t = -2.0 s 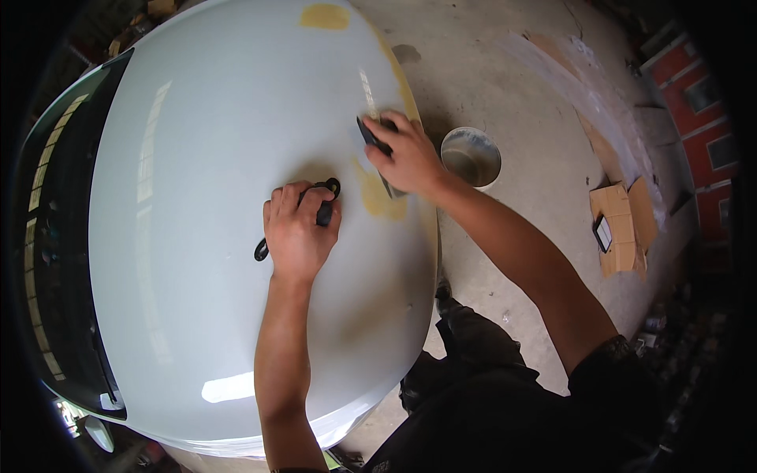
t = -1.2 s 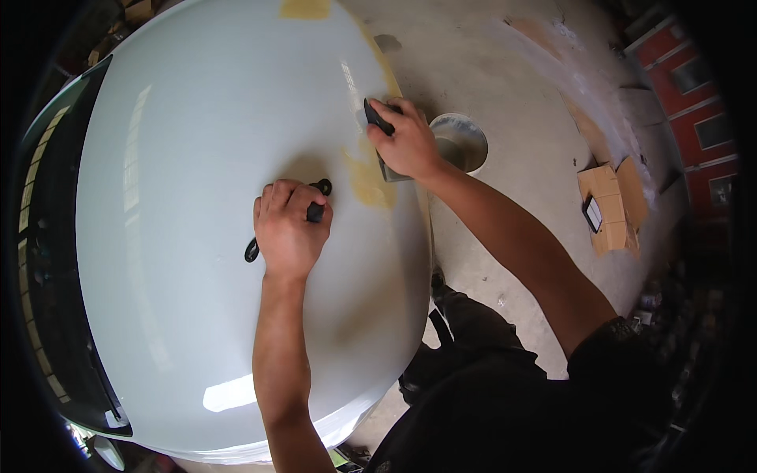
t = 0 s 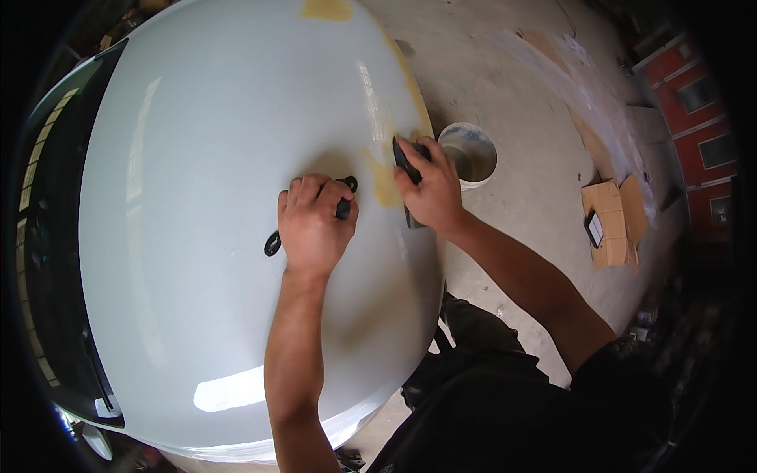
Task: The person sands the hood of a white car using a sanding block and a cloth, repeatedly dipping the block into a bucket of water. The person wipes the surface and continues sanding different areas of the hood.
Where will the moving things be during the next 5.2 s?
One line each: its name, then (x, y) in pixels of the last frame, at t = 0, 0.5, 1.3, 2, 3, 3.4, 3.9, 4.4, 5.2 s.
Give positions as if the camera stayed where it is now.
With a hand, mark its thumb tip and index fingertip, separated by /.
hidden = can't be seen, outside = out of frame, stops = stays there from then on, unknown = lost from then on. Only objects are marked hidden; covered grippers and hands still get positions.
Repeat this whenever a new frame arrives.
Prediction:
black sanding block: (410, 177) (393, 183) (408, 223) (391, 192) (426, 192) (431, 183) (424, 183) (394, 154) (405, 189)
right hand: (394, 162)/(397, 132) (382, 179)/(377, 148) (389, 205)/(378, 177) (379, 179)/(375, 145) (410, 167)/(414, 143) (410, 153)/(417, 130) (404, 156)/(410, 129) (386, 150)/(394, 125) (384, 165)/(390, 134)

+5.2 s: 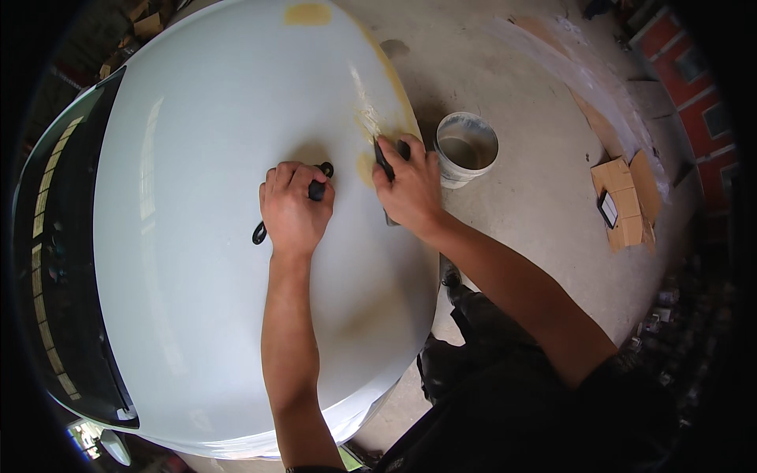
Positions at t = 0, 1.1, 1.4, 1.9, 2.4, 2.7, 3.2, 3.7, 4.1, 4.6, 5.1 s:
black sanding block: (389, 174) (539, 317) (543, 302) (553, 262) (549, 237) (495, 179) (401, 162) (395, 120) (392, 126) (385, 110) (400, 104)
dark gray and yellow cloth: (309, 189) (275, 184) (275, 184) (275, 184) (275, 184) (275, 184) (293, 177) (343, 160) (285, 170) (291, 161) (295, 157)
left hand: (320, 181)/(319, 177) (386, 138)/(342, 106) (403, 164)/(370, 120) (437, 245)/(419, 200) (395, 178)/(344, 145) (434, 208)/(401, 158) (322, 177)/(284, 156) (344, 161)/(340, 159) (296, 166)/(279, 164) (302, 155)/(285, 153) (305, 151)/(289, 148)
right hand: (366, 152)/(369, 122) (543, 304)/(545, 308) (547, 286)/(547, 289) (556, 247)/(560, 237) (549, 224)/(549, 216) (493, 175)/(486, 160) (397, 176)/(395, 150) (394, 139)/(391, 114) (391, 142)/(388, 116) (390, 143)/(387, 119) (397, 124)/(398, 100)

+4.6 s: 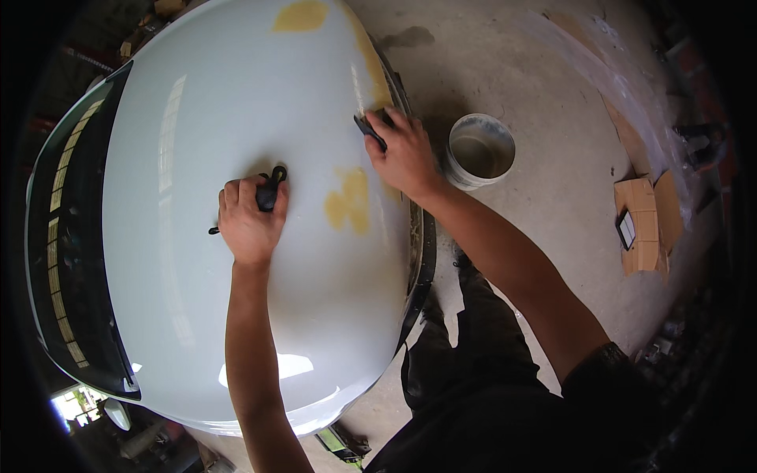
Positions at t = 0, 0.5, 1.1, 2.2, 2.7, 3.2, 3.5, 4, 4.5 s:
black sanding block: (375, 128) (385, 129) (380, 213) (455, 228) (546, 283) (568, 290) (563, 283) (575, 277) (581, 260)
dark gray and yellow cloth: (265, 195) (267, 192) (274, 187) (260, 178) (335, 189) (401, 235) (402, 218) (455, 163) (484, 148)
left hand: (279, 184)/(261, 184) (281, 181)/(264, 180) (287, 177)/(270, 177) (271, 168)/(253, 160) (344, 181)/(318, 164) (407, 217)/(390, 204) (408, 209)/(387, 197) (450, 172)/(436, 174) (464, 183)/(455, 185)
right hand: (378, 164)/(377, 138) (379, 152)/(382, 124) (369, 211)/(361, 187) (439, 242)/(442, 216) (548, 275)/(547, 270) (571, 283)/(567, 283) (566, 272)/(562, 273) (577, 265)/(572, 268) (578, 250)/(576, 255)

